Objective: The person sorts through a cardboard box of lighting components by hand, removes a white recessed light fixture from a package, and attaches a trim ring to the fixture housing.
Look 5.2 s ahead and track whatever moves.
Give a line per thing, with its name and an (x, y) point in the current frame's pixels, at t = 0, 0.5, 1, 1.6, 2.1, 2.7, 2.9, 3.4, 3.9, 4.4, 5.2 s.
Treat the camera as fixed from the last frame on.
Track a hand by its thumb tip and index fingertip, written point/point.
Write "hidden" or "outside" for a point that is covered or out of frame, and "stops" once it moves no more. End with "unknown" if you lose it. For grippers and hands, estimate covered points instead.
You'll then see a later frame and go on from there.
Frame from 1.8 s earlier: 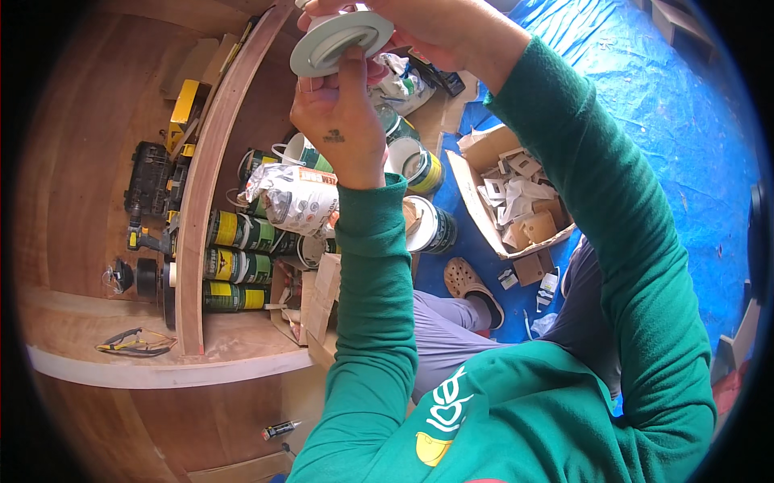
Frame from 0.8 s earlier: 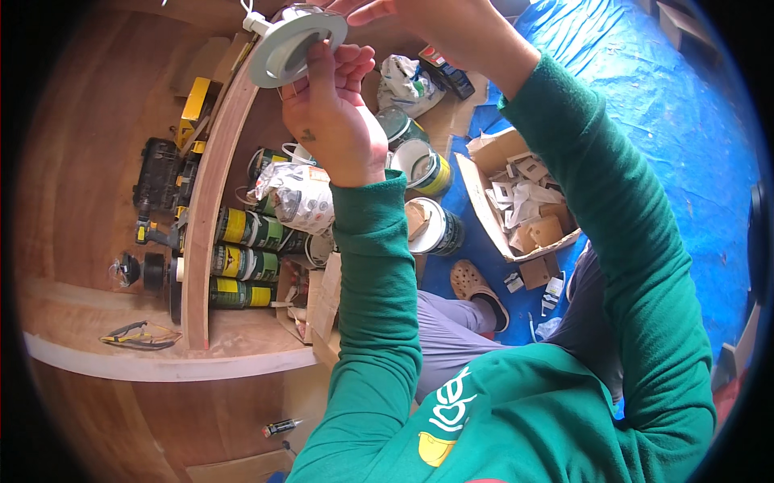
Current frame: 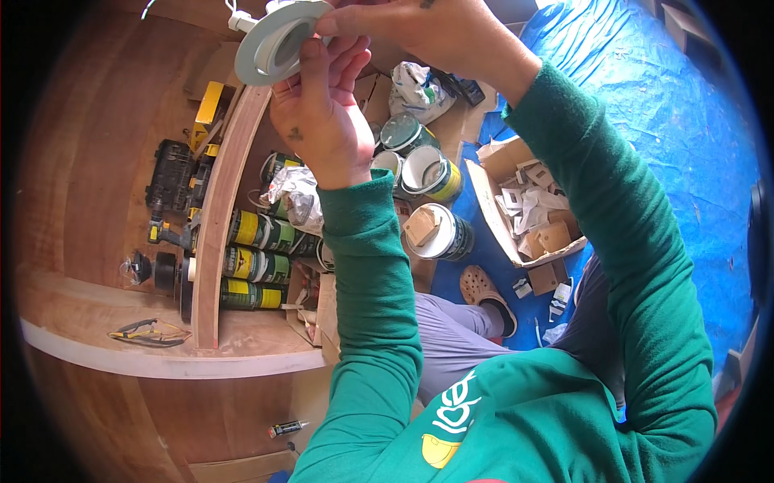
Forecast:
white round trim ring with spring clips: (284, 42) (282, 38) (283, 34) (276, 36) (274, 41) (273, 56) (278, 77) (357, 134) (381, 150) (427, 156) (438, 169)
white spotlight bulb with wired socket: (276, 33) (274, 30) (275, 25) (266, 25) (261, 30) (265, 46) (273, 62) (361, 113) (420, 91) (473, 142) (487, 126)
left hand: (304, 44)/(309, 29) (307, 41)/(299, 25) (281, 57)/(250, 41) (282, 59)/(229, 53) (284, 64)/(226, 47) (268, 77)/(229, 55) (260, 92)/(251, 70) (327, 144)/(363, 103) (373, 151)/(390, 128) (405, 165)/(444, 147) (398, 166)/(462, 142)
right hand: (324, 22)/(325, 16) (332, 17)/(326, 8) (332, 9)/outside (323, 11)/outside (326, 11)/outside (328, 23)/(312, 3) (321, 49)/(321, 44) (358, 84)/(365, 97) (416, 60)/(410, 71) (444, 142)/(448, 140) (469, 100)/(466, 118)

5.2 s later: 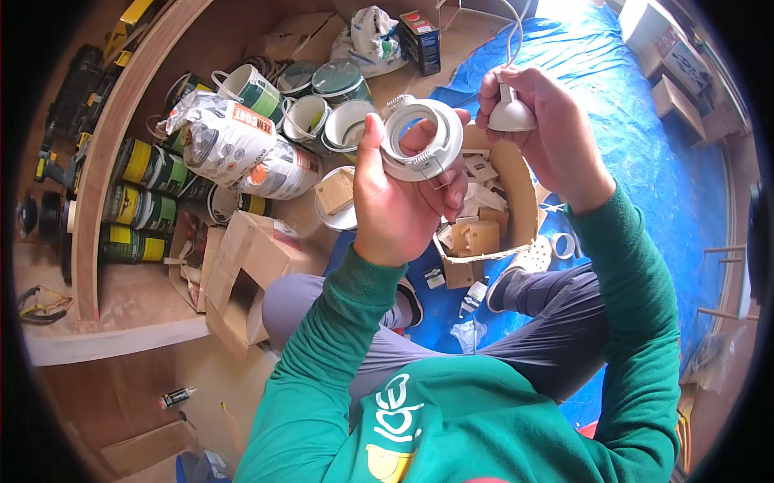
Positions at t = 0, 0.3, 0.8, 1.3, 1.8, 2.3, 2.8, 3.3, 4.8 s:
white round trim ring with spring clips: (421, 139) (422, 143) (411, 154) (408, 153) (400, 137) (401, 133) (403, 134) (417, 139) (423, 151)
white spotlight bulb with wired socket: (510, 112) (503, 103) (497, 98) (492, 98) (488, 87) (456, 112) (440, 123) (426, 139) (429, 156)
left hand: (365, 117)/(463, 116) (360, 115)/(467, 116) (343, 128)/(466, 124) (309, 133)/(452, 106) (314, 121)/(428, 95) (329, 114)/(421, 92) (332, 115)/(423, 94) (350, 113)/(440, 102) (347, 113)/(454, 128)
right hand: (503, 73)/(485, 91) (508, 68)/(483, 79) (505, 64)/(478, 71) (498, 68)/(471, 71) (516, 59)/(484, 62) (485, 92)/(466, 82) (463, 125)/(456, 97) (448, 146)/(445, 112) (453, 159)/(445, 121)

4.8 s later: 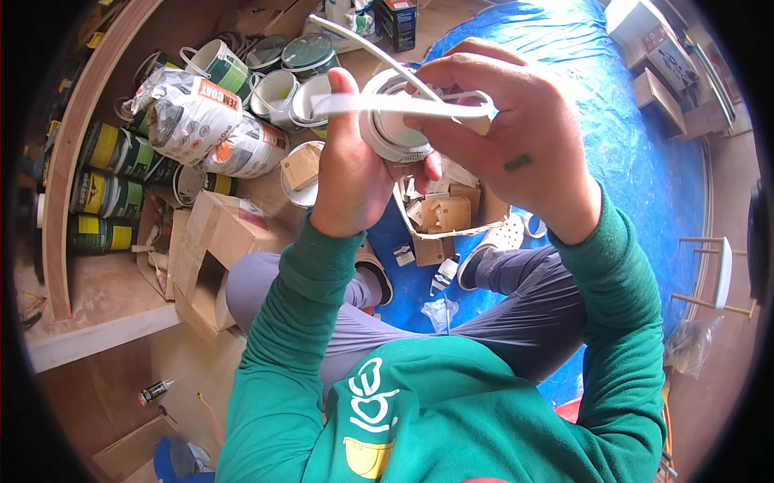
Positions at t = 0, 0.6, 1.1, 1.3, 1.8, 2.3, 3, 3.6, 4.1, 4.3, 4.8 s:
white round trim ring with spring clips: (397, 116) (407, 120) (399, 115) (397, 112) (401, 113) (393, 111) (388, 106) (366, 95) (358, 88) (361, 82) (378, 86)
white spotlight bulb with wired socket: (403, 118) (412, 117) (403, 116) (400, 113) (403, 114) (399, 115) (443, 69) (487, 94) (529, 122) (535, 122) (529, 131)
left hand: (316, 74)/(430, 93) (340, 72)/(439, 105) (320, 79)/(427, 96) (310, 78)/(428, 84) (324, 74)/(430, 96) (313, 71)/(425, 94) (318, 72)/(423, 79) (307, 75)/(381, 65) (326, 74)/(355, 65) (408, 95)/(347, 50) (430, 116)/(355, 48)
right hand: (429, 122)/(423, 82) (437, 128)/(414, 92) (436, 144)/(409, 119) (440, 147)/(410, 122) (447, 155)/(416, 129) (439, 135)/(419, 101) (470, 65)/(443, 39) (481, 66)/(461, 71) (508, 90)/(482, 111) (515, 102)/(493, 117) (517, 122)/(498, 127)

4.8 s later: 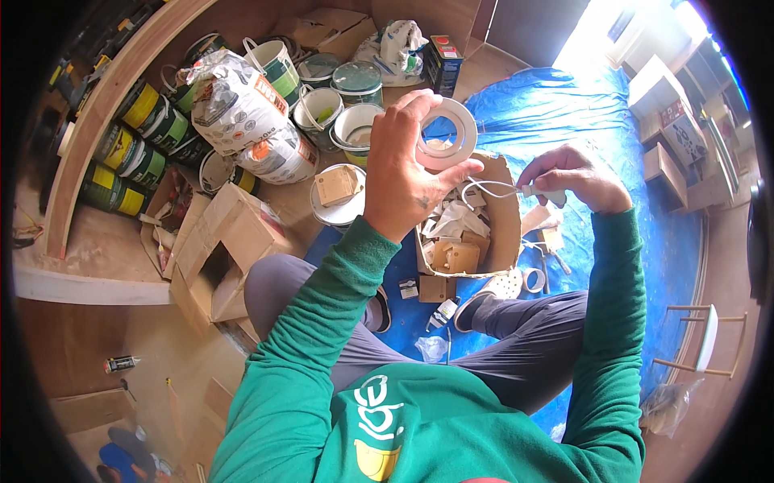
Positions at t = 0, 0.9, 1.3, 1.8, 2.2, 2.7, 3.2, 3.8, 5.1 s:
white round trim ring with spring clips: (444, 133) (422, 122) (431, 128) (441, 141) (437, 143) (451, 145) (447, 129) (448, 140) (449, 156)
white spotlight bulb with wired socket: (550, 193) (546, 181) (554, 171) (542, 157) (515, 171) (498, 175) (488, 174) (504, 152) (471, 165)
left hand: (477, 167)/(436, 98) (388, 103)/(430, 120) (393, 100)/(446, 110) (408, 109)/(455, 128) (403, 117)/(448, 129) (416, 119)/(458, 129) (402, 127)/(453, 123) (434, 138)/(454, 121) (436, 134)/(439, 111)
right hand: (543, 184)/(525, 186) (540, 159)/(516, 169) (541, 129)/(522, 165) (540, 113)/(516, 151) (510, 140)/(487, 156) (486, 161)/(477, 158) (482, 159)/(481, 156) (478, 163)/(490, 138) (475, 170)/(488, 140)

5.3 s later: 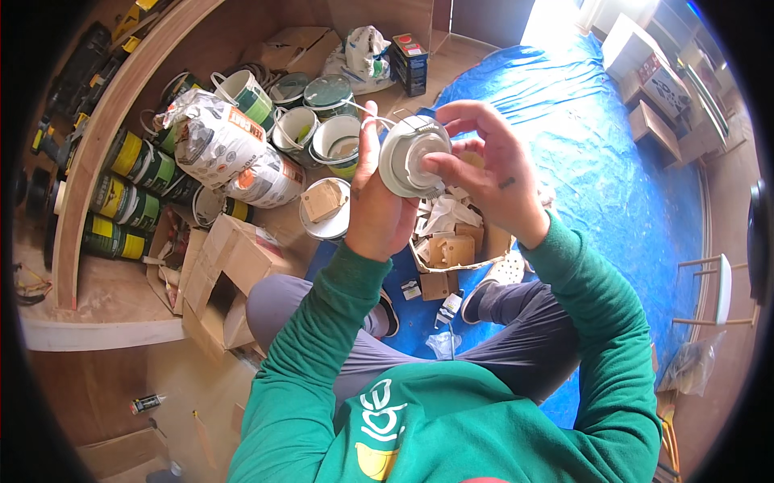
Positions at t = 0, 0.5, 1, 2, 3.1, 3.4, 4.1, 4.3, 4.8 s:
white round trim ring with spring clips: (414, 156) (409, 154) (416, 162) (425, 147) (432, 170) (419, 152) (414, 152) (417, 152) (405, 146)
left hand: (402, 142)/(378, 111) (394, 142)/(382, 115) (390, 142)/(383, 118) (385, 132)/(421, 138) (412, 144)/(419, 143) (385, 135)/(421, 134) (365, 127)/(417, 127) (370, 127)/(422, 128) (371, 128)/(399, 128)
right hand: (427, 160)/(434, 122) (440, 148)/(424, 134) (439, 148)/(423, 138) (445, 147)/(433, 120) (457, 169)/(440, 143) (448, 152)/(434, 126) (434, 168)/(433, 132) (432, 180)/(429, 140) (429, 180)/(440, 136)

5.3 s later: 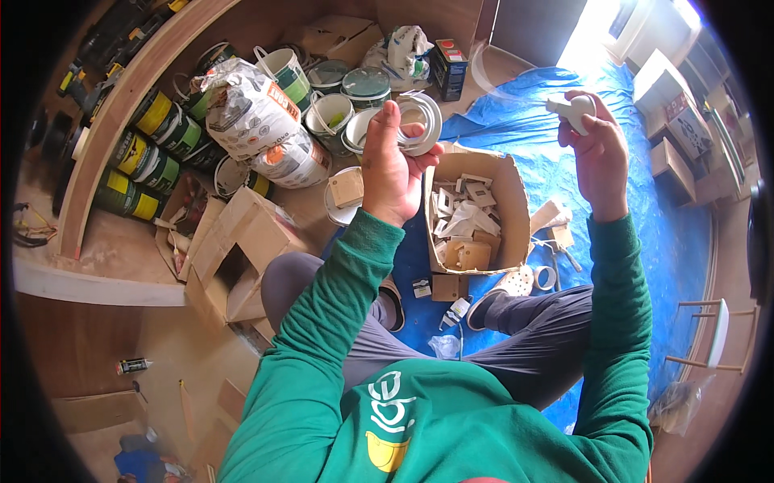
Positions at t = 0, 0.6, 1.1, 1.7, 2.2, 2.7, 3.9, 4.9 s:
white round trim ring with spring clips: (414, 123) (413, 126) (424, 133) (440, 138) (452, 146) (446, 148) (492, 150) (488, 144)
white spotlight bulb with wired socket: (577, 112) (561, 121) (546, 130) (558, 126) (482, 142) (456, 149) (501, 154) (494, 148)
left hand: (382, 105)/(405, 112) (412, 118)/(452, 116) (418, 118)/(465, 124) (390, 109)/(470, 136) (420, 119)/(476, 135) (418, 127)/(450, 125) (458, 131)/(485, 142) (450, 129)/(486, 130)
right hand: (591, 118)/(564, 94) (577, 111)/(537, 108) (555, 110)/(530, 126) (561, 108)/(555, 136) (481, 162)/(478, 128) (456, 184)/(473, 137) (472, 188)/(495, 110) (468, 188)/(503, 108)

